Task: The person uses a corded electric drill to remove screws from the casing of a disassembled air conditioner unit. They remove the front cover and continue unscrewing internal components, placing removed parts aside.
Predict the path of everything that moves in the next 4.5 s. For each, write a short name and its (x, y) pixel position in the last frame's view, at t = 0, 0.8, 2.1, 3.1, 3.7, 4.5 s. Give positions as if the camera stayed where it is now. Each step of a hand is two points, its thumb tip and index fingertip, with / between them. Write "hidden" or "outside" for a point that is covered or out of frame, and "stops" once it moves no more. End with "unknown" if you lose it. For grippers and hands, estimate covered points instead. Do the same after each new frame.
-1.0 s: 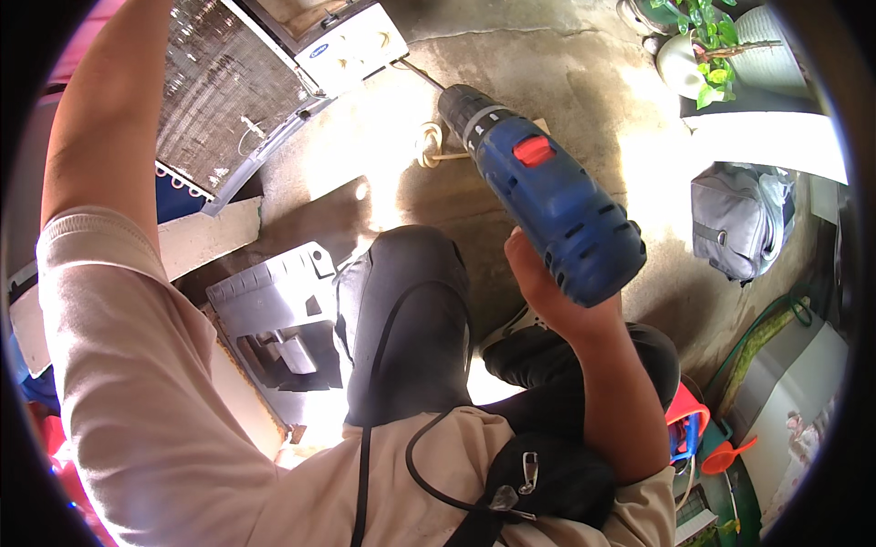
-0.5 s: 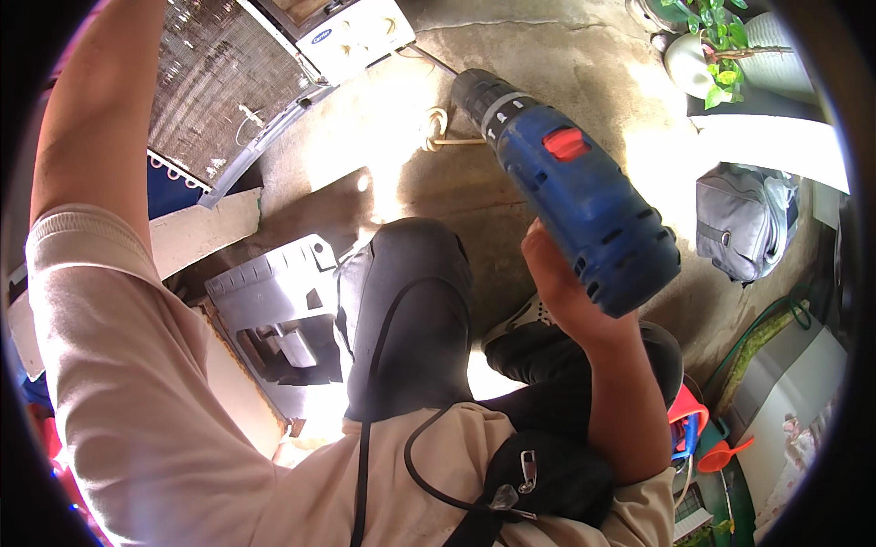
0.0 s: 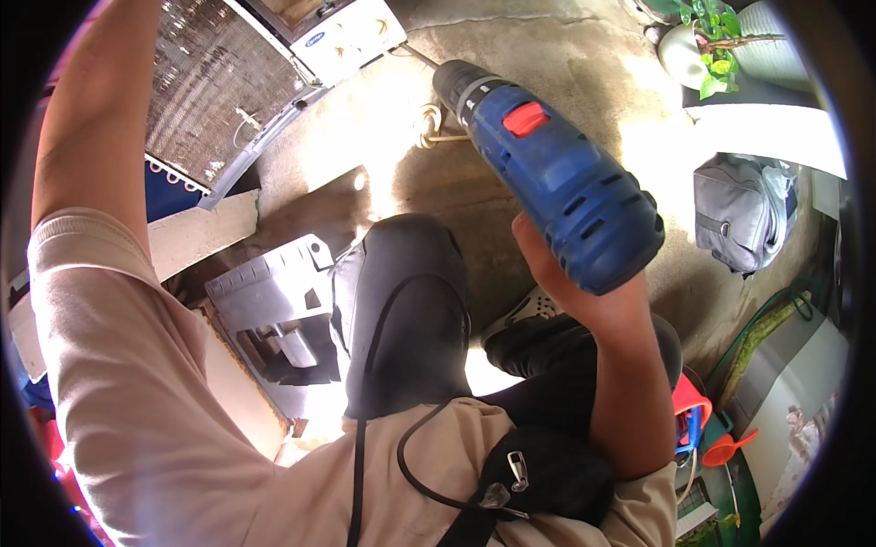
blue electric drill: (550, 175) (580, 209) (493, 209) stops
disassembled air conditioner unit: (253, 68) (255, 68) (267, 60) (268, 62) (270, 40) (229, 22)
right hand: (530, 208)/(536, 208) (548, 234)/(547, 227) (420, 44)/(421, 39) (414, 53)/(412, 51) (543, 86)/(542, 80) (736, 199)/(749, 202)

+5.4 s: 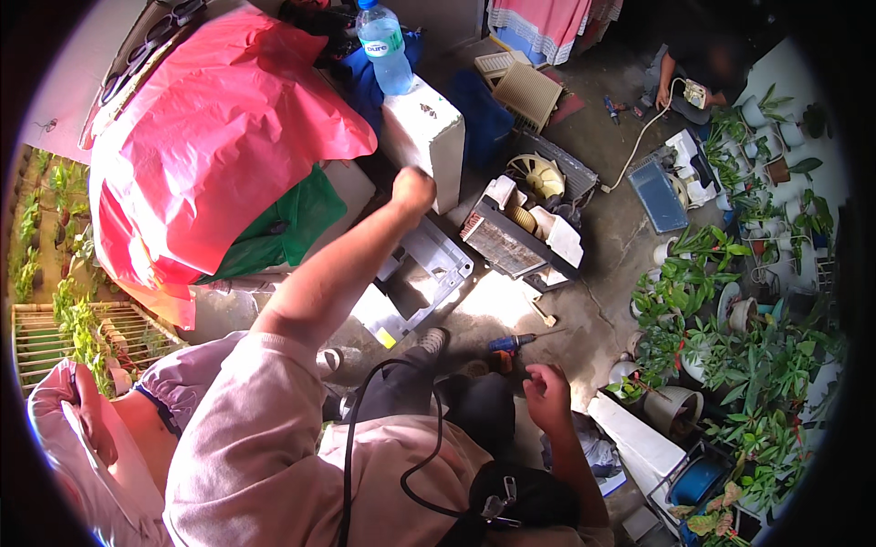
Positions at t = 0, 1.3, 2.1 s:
left hand: (428, 184)/(430, 184) (397, 120)/(401, 106) outside
right hand: (527, 386)/(530, 373) (582, 356)/(580, 352) (613, 437)/(500, 374)

